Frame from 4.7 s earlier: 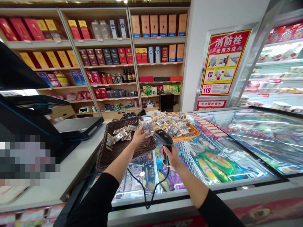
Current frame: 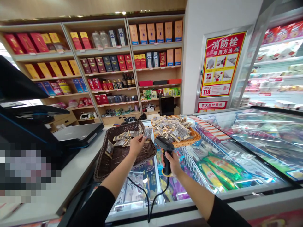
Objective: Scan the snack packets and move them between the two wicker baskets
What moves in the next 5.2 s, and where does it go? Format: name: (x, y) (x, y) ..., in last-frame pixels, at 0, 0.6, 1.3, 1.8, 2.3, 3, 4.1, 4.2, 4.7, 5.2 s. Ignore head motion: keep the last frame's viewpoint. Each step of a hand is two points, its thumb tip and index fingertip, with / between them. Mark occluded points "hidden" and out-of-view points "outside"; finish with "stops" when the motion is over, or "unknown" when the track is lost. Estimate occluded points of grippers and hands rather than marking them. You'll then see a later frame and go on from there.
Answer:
black and yellow barcode scanner: (166, 151) (165, 152) (185, 140) (186, 137) (172, 148) (168, 152) (166, 149) (166, 149) (182, 144) (183, 142)
small clear and gold snack packet: (147, 133) (149, 136) (166, 122) (169, 120) hidden hidden hidden hidden hidden hidden
small clear and gold snack packet: (109, 149) (109, 149) (109, 149) (109, 149) (109, 149) (134, 132) (153, 134) (153, 134) (157, 124) (162, 124)
left hand: (146, 137)/(145, 142) (147, 140)/(147, 137) (167, 125)/(165, 122) (171, 120)/(171, 119) (126, 141)/(125, 137) (132, 134)/(133, 133) (153, 138)/(155, 136) (153, 138)/(155, 135) (156, 127)/(154, 123) (167, 131)/(168, 126)
right hand: (165, 152)/(164, 157) (165, 152)/(162, 154) (188, 138)/(182, 137) (189, 134)/(184, 134) (175, 145)/(169, 146) (168, 150)/(164, 152) (164, 152)/(162, 156) (165, 152)/(163, 156) (184, 141)/(179, 140) (185, 140)/(179, 142)

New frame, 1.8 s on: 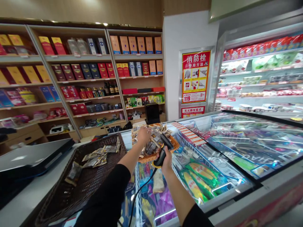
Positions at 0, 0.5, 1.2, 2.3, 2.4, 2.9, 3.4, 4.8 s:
black and yellow barcode scanner: (164, 149) (148, 164) (143, 171) (141, 168) (141, 168) (159, 157) (160, 156) (148, 166)
small clear and gold snack packet: (74, 173) (74, 173) (107, 150) (130, 149) (130, 149) (135, 137) (142, 136) hidden
left hand: (151, 131)/(151, 130) (98, 161)/(97, 156) (104, 152)/(107, 150) (129, 154)/(132, 151) (129, 154)/(132, 150) (134, 140)/(132, 136) (147, 143)/(148, 137) (102, 157)/(99, 157)
right hand: (166, 146)/(162, 146) (150, 161)/(145, 162) (143, 168)/(140, 170) (138, 171)/(136, 176) (139, 171)/(137, 177) (160, 155)/(157, 154) (161, 154)/(157, 156) (146, 165)/(145, 168)

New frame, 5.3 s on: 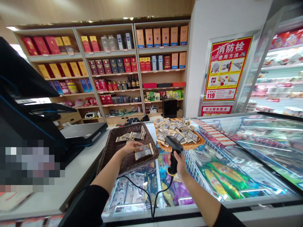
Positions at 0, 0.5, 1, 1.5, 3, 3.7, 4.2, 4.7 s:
black and yellow barcode scanner: (174, 152) (173, 153) (164, 154) (164, 154) (180, 148) (178, 152) (175, 154) (175, 154)
small clear and gold snack packet: (144, 151) (147, 143) (144, 134) (144, 135) hidden hidden hidden hidden
small clear and gold snack packet: hidden hidden hidden hidden (130, 142) (140, 139) (144, 139) (142, 143)
left hand: (144, 149)/(144, 145) (148, 144)/(146, 142) (146, 138)/(143, 139) (147, 139)/(144, 139) (133, 143)/(134, 142) (139, 141)/(138, 139) (141, 139)/(139, 139) (145, 148)/(143, 143)
right hand: (174, 151)/(171, 153) (171, 153)/(169, 159) (162, 158)/(164, 163) (162, 157)/(163, 161) (183, 146)/(177, 147) (179, 147)/(174, 150) (176, 149)/(171, 153) (175, 150)/(171, 153)

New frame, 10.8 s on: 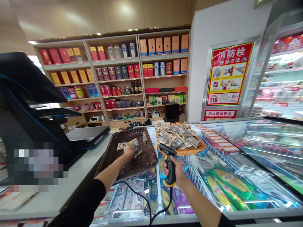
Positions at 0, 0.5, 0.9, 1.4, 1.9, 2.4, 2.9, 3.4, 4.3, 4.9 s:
black and yellow barcode scanner: (169, 161) (171, 155) (169, 156) (170, 155) (183, 152) (184, 151) (169, 161) (170, 161) (166, 158) (167, 158)
small clear and gold snack packet: (134, 144) (155, 139) (153, 139) (153, 139) (167, 126) (167, 130) hidden hidden hidden hidden
small clear and gold snack packet: hidden (131, 147) (131, 147) (131, 147) (131, 147) (131, 147) (134, 148) (143, 136) (154, 140) (155, 140)
left hand: (139, 146)/(139, 143) (156, 138)/(157, 138) (153, 139)/(153, 138) (153, 139)/(153, 138) (165, 128)/(163, 124) (161, 129)/(162, 128) (134, 150)/(131, 146) (142, 137)/(142, 136) (153, 144)/(155, 142) (152, 145)/(154, 141)
right hand: (170, 156)/(165, 159) (168, 157)/(170, 163) (168, 159)/(169, 163) (168, 157)/(170, 163) (184, 148)/(181, 151) (184, 148)/(181, 150) (167, 158)/(166, 161) (169, 158)/(166, 161) (165, 159)/(163, 167) (165, 160)/(162, 168)

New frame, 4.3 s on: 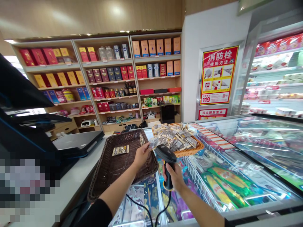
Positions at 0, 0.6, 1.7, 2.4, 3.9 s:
black and yellow barcode scanner: (167, 161) (167, 161) (179, 154) (168, 165) (166, 162)
small clear and gold snack packet: (121, 150) (121, 150) (121, 150) (123, 153) (148, 142)
left hand: (151, 148)/(153, 145) (151, 148)/(152, 144) (153, 136)/(154, 134) (123, 157)/(121, 152) (148, 144)/(148, 142)
right hand: (166, 163)/(164, 172) (166, 164)/(163, 173) (179, 152)/(177, 156) (167, 162)/(165, 164) (164, 165)/(167, 173)

